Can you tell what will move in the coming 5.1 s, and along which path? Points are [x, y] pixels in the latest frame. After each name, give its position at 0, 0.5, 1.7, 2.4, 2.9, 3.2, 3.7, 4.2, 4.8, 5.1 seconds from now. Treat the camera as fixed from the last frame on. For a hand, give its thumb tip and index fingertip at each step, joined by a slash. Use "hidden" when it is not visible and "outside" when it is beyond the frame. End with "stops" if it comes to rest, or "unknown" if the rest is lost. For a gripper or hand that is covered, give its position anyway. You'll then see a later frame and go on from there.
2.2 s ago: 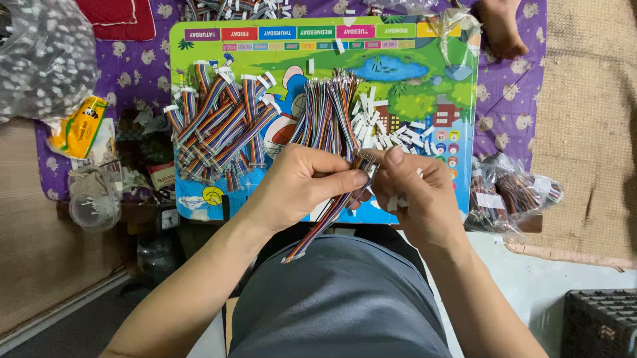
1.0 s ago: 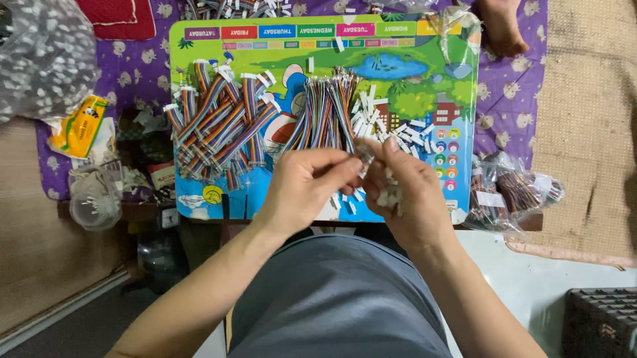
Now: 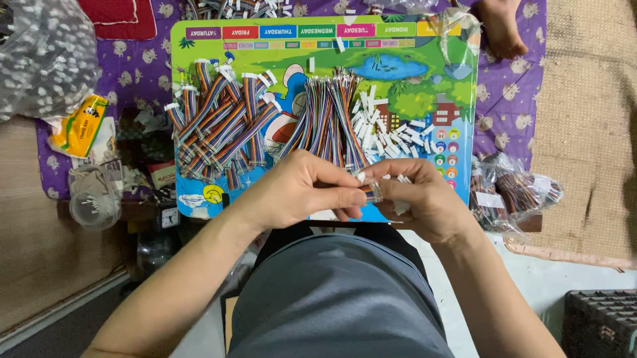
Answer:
rainbow ribbon cable: [323, 187] [310, 203] [326, 191] [328, 176] [328, 175] [327, 171] [336, 181] [322, 178] [301, 200] [322, 174]
handful of white connector housings: [401, 201] [411, 201] [407, 193] [404, 190] [395, 186] [395, 184] [399, 186] [398, 189] [399, 196] [396, 191]
left hand: [366, 200]/[367, 206] [354, 198]/[358, 203] [346, 191]/[348, 199] [345, 182]/[346, 197] [342, 180]/[337, 199] [345, 181]/[345, 198] [342, 175]/[348, 194] [343, 174]/[325, 196] [342, 175]/[341, 188] [346, 171]/[324, 192]
right hand: [371, 185]/[362, 183] [380, 187]/[371, 178] [372, 184]/[367, 178] [369, 182]/[368, 176] [358, 183]/[360, 178] [360, 173]/[362, 170] [361, 183]/[365, 178] stops

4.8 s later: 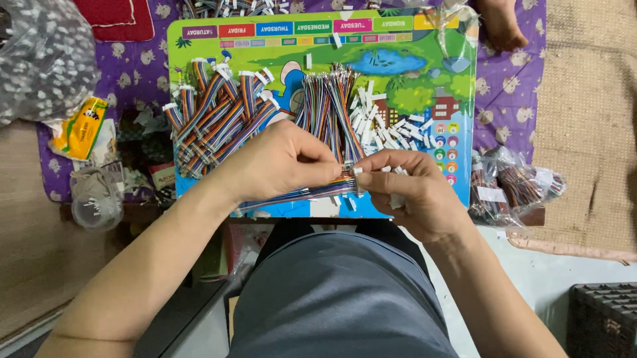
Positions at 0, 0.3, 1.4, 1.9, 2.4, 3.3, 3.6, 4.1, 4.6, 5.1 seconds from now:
rainbow ribbon cable: [299, 195] [321, 168] [327, 166] [321, 163] [323, 172] [326, 168] [323, 165] [327, 167] [256, 123] [242, 132]
small white connector housing: [357, 172] [358, 166] [364, 161] [357, 156] [367, 154] [361, 152] [362, 151] [358, 151] [257, 96] [278, 107]
handful of white connector housings: [397, 189] [394, 184] [395, 178] [389, 175] [394, 187] [388, 173] [388, 173] [384, 174] [386, 182] [388, 190]
left hand: [339, 169]/[338, 182] [343, 164]/[321, 186] [340, 172]/[342, 182] [339, 169]/[339, 179] [358, 196]/[355, 197] [345, 167]/[340, 178] [337, 164]/[330, 171] [340, 166]/[337, 174] [254, 114]/[254, 112] [312, 144]/[311, 142]
right hand: [361, 178]/[359, 173] [362, 176]/[361, 172] [362, 172]/[363, 167] [357, 165]/[357, 163] [374, 158]/[374, 157] [363, 160]/[358, 158] [363, 160]/[358, 158] [359, 160]/[354, 156] [394, 144]/[392, 158] [360, 157]/[365, 159]

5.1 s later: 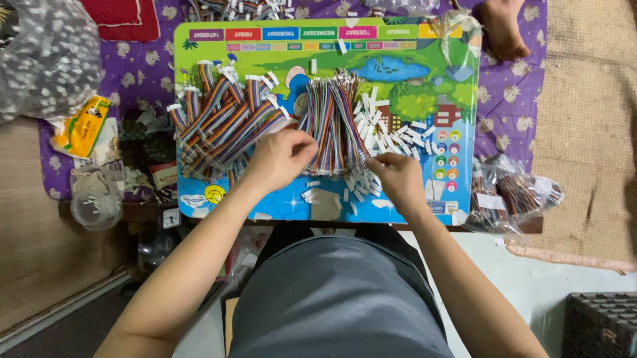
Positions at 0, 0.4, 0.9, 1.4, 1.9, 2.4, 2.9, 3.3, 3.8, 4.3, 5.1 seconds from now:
rainbow ribbon cable: hidden [359, 131] [361, 110] [340, 140] [355, 198] [350, 207] [351, 205] [351, 213] [350, 214] [347, 204] [330, 201]
handful of white connector housings: [392, 198] [393, 204] [392, 200] [393, 219] [418, 203] [427, 173] [416, 211] [415, 212] [414, 213] [404, 204] [393, 195]
left hand: [317, 150]/[315, 148] [368, 153]/[360, 162] [378, 168]/[382, 173] [336, 89]/[354, 101] [379, 181]/[379, 188] [383, 186]/[380, 197] [377, 180]/[367, 199] [388, 186]/[383, 202] [387, 187]/[378, 206] [387, 168]/[390, 178] [365, 182]/[365, 189]
right hand: [364, 163]/[368, 165] [382, 161]/[372, 196] [362, 185]/[366, 205] [361, 210]/[361, 223] [388, 148]/[385, 174] [387, 156]/[390, 189] [388, 154]/[381, 165] [376, 152]/[377, 181] [384, 153]/[390, 192] [382, 144]/[377, 157] [375, 175]/[364, 161]

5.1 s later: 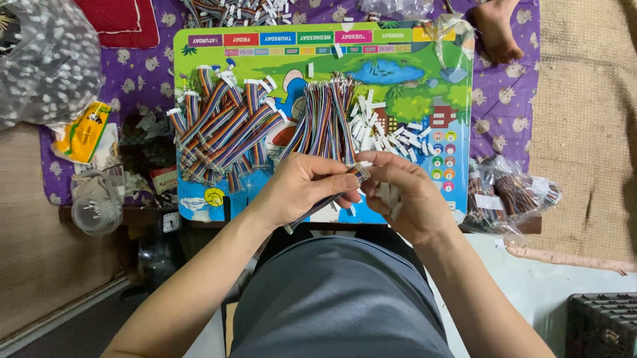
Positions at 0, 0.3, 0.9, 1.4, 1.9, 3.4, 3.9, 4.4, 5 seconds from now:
rainbow ribbon cable: [325, 200] [326, 202] [325, 200] [328, 182] [307, 200] [333, 166] [332, 187] [300, 201] [322, 172]
small white connector housing: [365, 164] [358, 167] [358, 166] [359, 174] [368, 181] [361, 167] [360, 174] [359, 178] [355, 176]
handful of white connector housings: [388, 194] [393, 201] [388, 177] [391, 186] [408, 206] [392, 177] [393, 183] [395, 204] [385, 183]
left hand: [360, 181]/[360, 188] [362, 186]/[362, 195] [364, 193]/[365, 198] [360, 192]/[364, 196] [351, 196]/[357, 199] [348, 177]/[354, 189] [342, 179]/[353, 186] [342, 172]/[342, 188] [341, 180]/[345, 195]
right hand: [370, 174]/[359, 160] [370, 172]/[366, 186] [367, 183]/[364, 172] [363, 195]/[359, 183] [375, 192]/[368, 181] [361, 175]/[363, 170] [360, 183]/[364, 179] [362, 188]/[361, 182] [354, 185]/[357, 181]

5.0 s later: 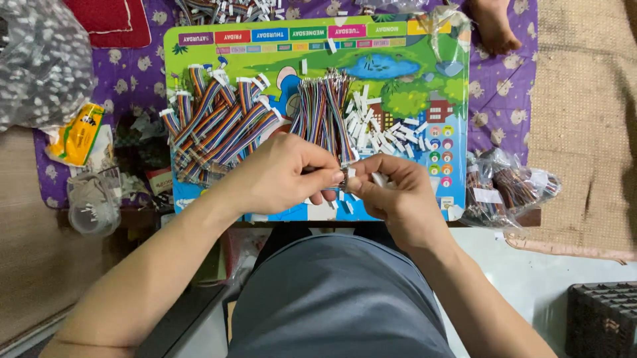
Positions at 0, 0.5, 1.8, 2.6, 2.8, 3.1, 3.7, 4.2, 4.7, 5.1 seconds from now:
rainbow ribbon cable: [314, 172] [314, 177] [314, 173] [308, 177] [248, 154] [250, 142] [243, 160] stops
rainbow ribbon cable: hidden hidden hidden hidden hidden hidden [340, 135] [346, 105] [333, 104] [325, 128]
small white connector housing: [350, 174] [352, 174] [351, 167] [339, 169] [291, 127] [274, 116] [278, 131] stops
handful of white connector housings: [381, 180] [381, 181] [381, 177] [367, 180] hidden hidden hidden hidden hidden hidden
left hand: [335, 179]/[340, 194] [335, 184]/[344, 198] [337, 176]/[331, 187] [330, 178]/[321, 187] [285, 137]/[286, 142] [281, 127]/[277, 110] [339, 144]/[352, 154] [349, 171]/[349, 175] [354, 166]/[343, 183] [341, 137]/[347, 158]
right hand: [350, 183]/[353, 179] [351, 182]/[353, 179] [351, 176]/[353, 171] [339, 173]/[341, 172] [372, 143]/[369, 153] [343, 158]/[355, 151] [339, 164]/[340, 177] [344, 180]/[346, 196] [336, 183]/[344, 204] [335, 194]/[347, 219]

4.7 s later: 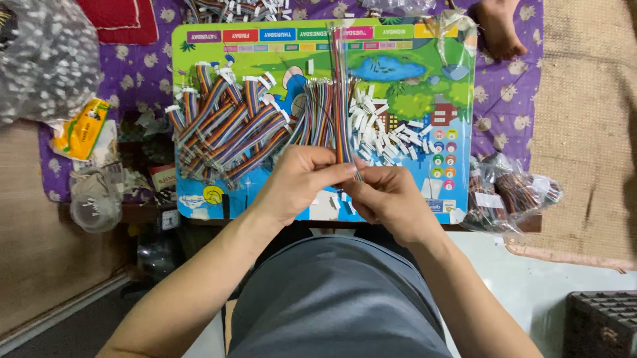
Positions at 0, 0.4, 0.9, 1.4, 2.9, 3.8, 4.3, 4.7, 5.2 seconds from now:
rainbow ribbon cable: [340, 104] [332, 128] [335, 197] [333, 208] [331, 201] [313, 197] [319, 184] [328, 161] [313, 179]
left hand: [360, 166]/[349, 183] [349, 137]/[354, 157] [368, 171]/[366, 185] [363, 185]/[366, 189] [348, 171]/[347, 190] [365, 160]/[365, 167] [361, 146]/[364, 158] [351, 143]/[357, 151] [349, 158]/[351, 168]
right hand: [342, 183]/[349, 204] [340, 194]/[352, 219] [372, 139]/[388, 183] [360, 147]/[373, 179] [372, 144]/[367, 162] [362, 126]/[357, 138] [360, 122]/[349, 141] [376, 144]/[361, 125] [377, 143]/[359, 122]

